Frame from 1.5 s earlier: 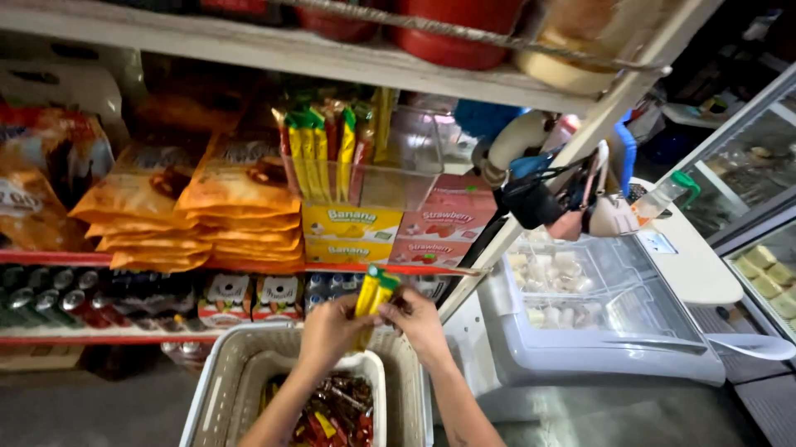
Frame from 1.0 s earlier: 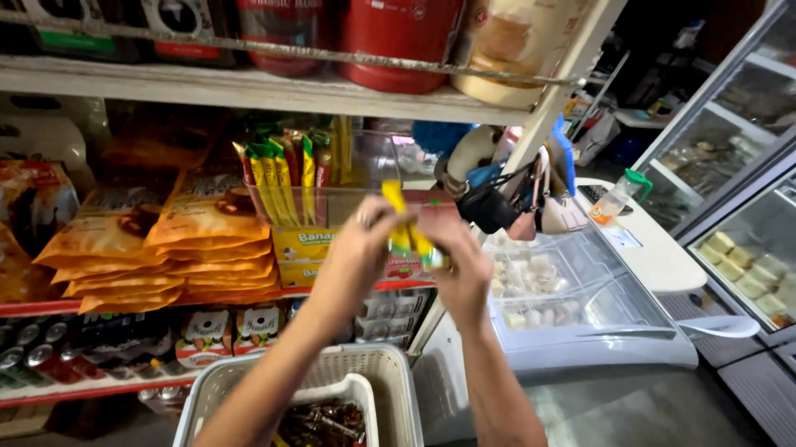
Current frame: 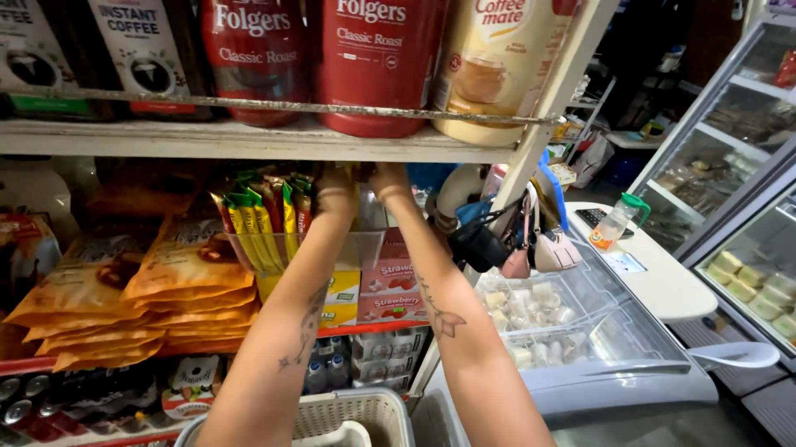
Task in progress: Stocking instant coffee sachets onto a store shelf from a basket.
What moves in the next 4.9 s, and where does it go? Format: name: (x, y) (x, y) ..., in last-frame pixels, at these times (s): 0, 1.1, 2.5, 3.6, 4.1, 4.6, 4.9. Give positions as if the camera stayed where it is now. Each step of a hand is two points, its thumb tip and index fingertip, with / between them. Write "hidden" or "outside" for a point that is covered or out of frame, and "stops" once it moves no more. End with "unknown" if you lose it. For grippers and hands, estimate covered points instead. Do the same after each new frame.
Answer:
left hand: (350, 182)/(343, 163) (355, 173)/(346, 155) (358, 204)/(356, 199) (291, 327)/(292, 320) outside outside outside
right hand: (374, 171)/(371, 144) (360, 173)/(362, 158) (367, 186)/(358, 179) (356, 310)/(349, 301) outside/(351, 446) outside/(346, 434) outside/(361, 434)

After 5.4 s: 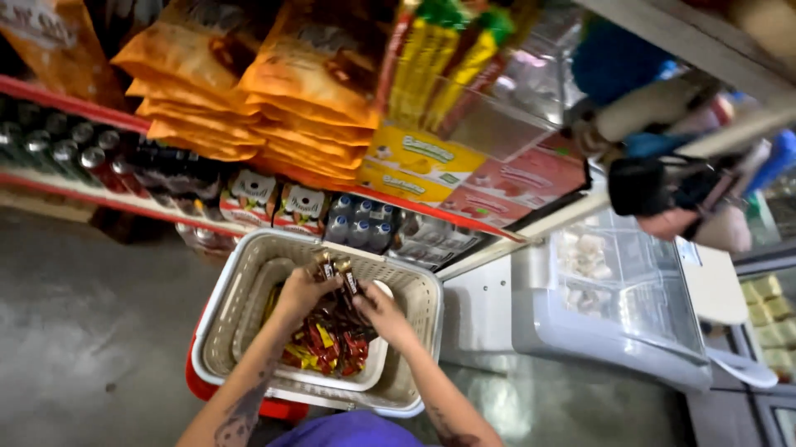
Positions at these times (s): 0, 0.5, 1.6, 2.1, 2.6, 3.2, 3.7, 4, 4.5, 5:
bunch of dark brown coffee sachets: (340, 281) (380, 294) (580, 106) (542, 79) (542, 77) (536, 81) (536, 71) (535, 75) stops
left hand: (341, 280)/(340, 268) (378, 291)/(380, 268) (556, 90)/(561, 85) (506, 50)/(508, 34) (498, 55)/(492, 45) (499, 67)/(498, 69) (509, 97)/(505, 83) (505, 98)/(500, 82) (495, 102)/(495, 77) (488, 98)/(484, 79)
right hand: (355, 299)/(359, 282) (391, 300)/(392, 288) (599, 105)/(609, 79) (564, 77)/(577, 64) (563, 70)/(586, 53) (543, 84)/(556, 69) (548, 81)/(555, 73) (543, 82)/(541, 76) (536, 72)/(544, 79) (556, 74)/(579, 59)

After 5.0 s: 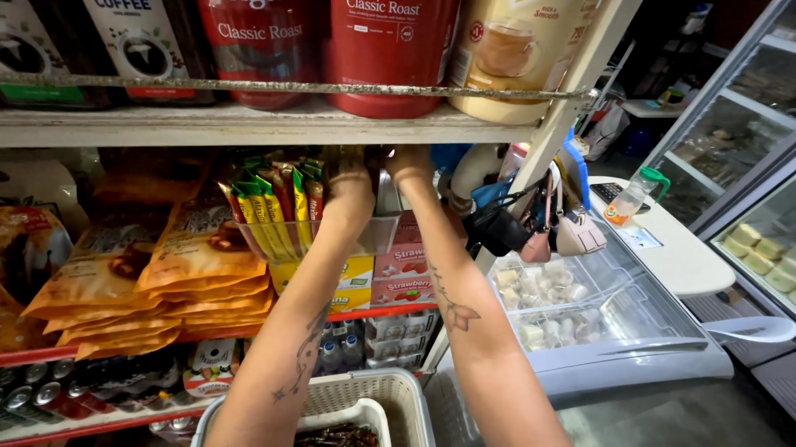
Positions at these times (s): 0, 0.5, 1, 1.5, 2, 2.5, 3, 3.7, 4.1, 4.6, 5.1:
left hand: (361, 187)/(352, 175) (362, 186)/(350, 147) (358, 191)/(354, 177) (359, 182)/(355, 177) (364, 175)/(360, 173) (360, 182)/(357, 175) (371, 173)/(357, 172) (362, 187)/(360, 179) (364, 177)/(365, 157) (360, 179)/(363, 158) (365, 279)/(354, 270)
right hand: (377, 155)/(390, 138) (379, 149)/(396, 134) (378, 145)/(393, 136) (378, 148)/(392, 137) (379, 164)/(379, 154) (384, 179)/(373, 164) (376, 175)/(373, 156) (375, 152)/(374, 144) (378, 157)/(376, 146) (380, 163)/(378, 148) (390, 261)/(384, 249)

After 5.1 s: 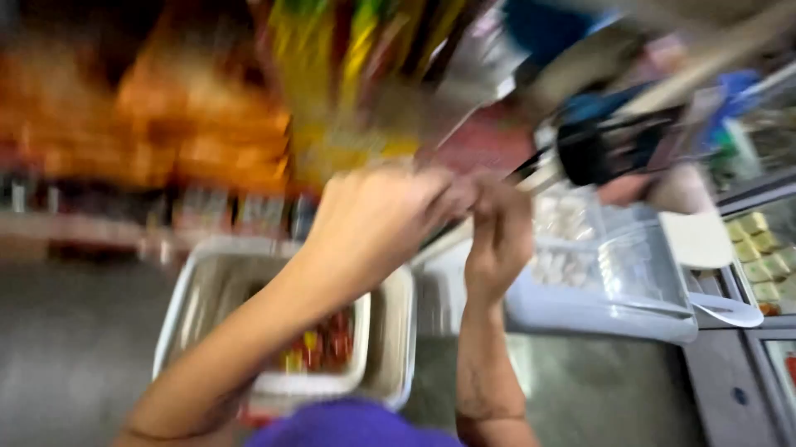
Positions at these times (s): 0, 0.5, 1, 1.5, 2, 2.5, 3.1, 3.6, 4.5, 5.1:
left hand: (438, 211)/(425, 196) (300, 382)/(297, 369) (301, 368)/(300, 361) (307, 359)/(304, 359) (350, 293)/(355, 277) (519, 128)/(554, 44) outside outside outside/(468, 1) (472, 133)/(483, 88)
right hand: (478, 201)/(475, 185) (330, 342)/(330, 342) (312, 360)/(328, 343) (354, 359)/(360, 358) (366, 284)/(362, 268) (526, 38)/(531, 23) outside outside (454, 35)/(458, 18) (489, 15)/outside

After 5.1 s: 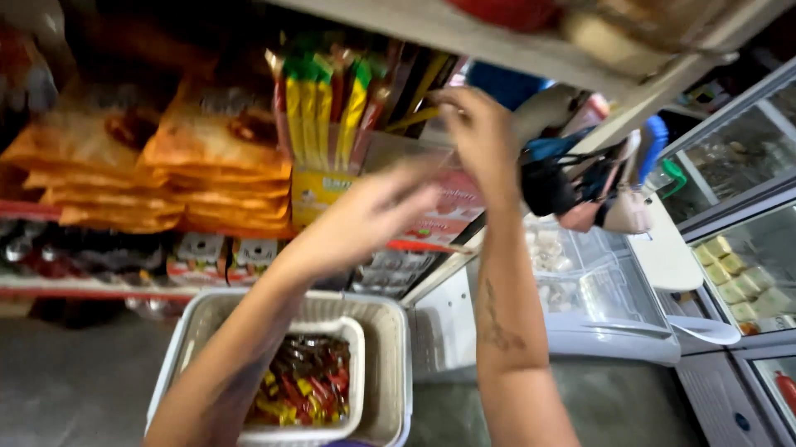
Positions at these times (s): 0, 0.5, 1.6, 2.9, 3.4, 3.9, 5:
yellow coffee sachet with green tip: hidden hidden hidden (557, 115) (508, 101) (455, 67) hidden
left hand: (433, 199)/(441, 162) (289, 400)/(289, 403) (292, 387)/(289, 386) (475, 137)/(478, 138) (451, 140)/(452, 130) (438, 79)/(423, 42) (441, 121)/(433, 105)
right hand: (444, 105)/(439, 93) (329, 341)/(327, 342) (308, 384)/(317, 381) (565, 116)/(572, 97) (513, 97)/(532, 79) (465, 83)/(474, 55) (439, 106)/(439, 98)

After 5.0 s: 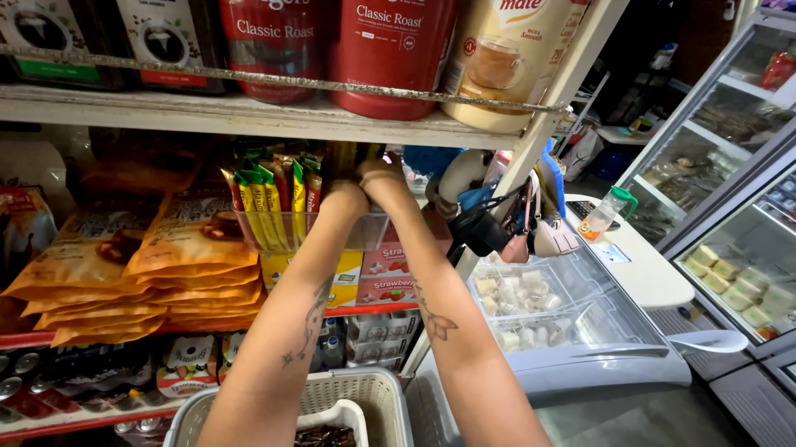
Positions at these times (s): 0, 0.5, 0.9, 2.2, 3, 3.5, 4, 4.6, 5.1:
left hand: (364, 196)/(357, 184) (366, 202)/(360, 192) (362, 198)/(354, 186) (362, 194)/(354, 186) (355, 180)/(344, 157) (342, 153)/(339, 134) (352, 167)/(344, 144) (361, 177)/(354, 158) (362, 184)/(354, 170)
right hand: (361, 184)/(361, 177) (356, 182)/(352, 160) (356, 178)/(348, 141) (351, 163)/(350, 136) (367, 177)/(370, 152) (373, 178)/(381, 161) (381, 180)/(379, 156) (381, 166)/(388, 140) (375, 161)/(388, 138)

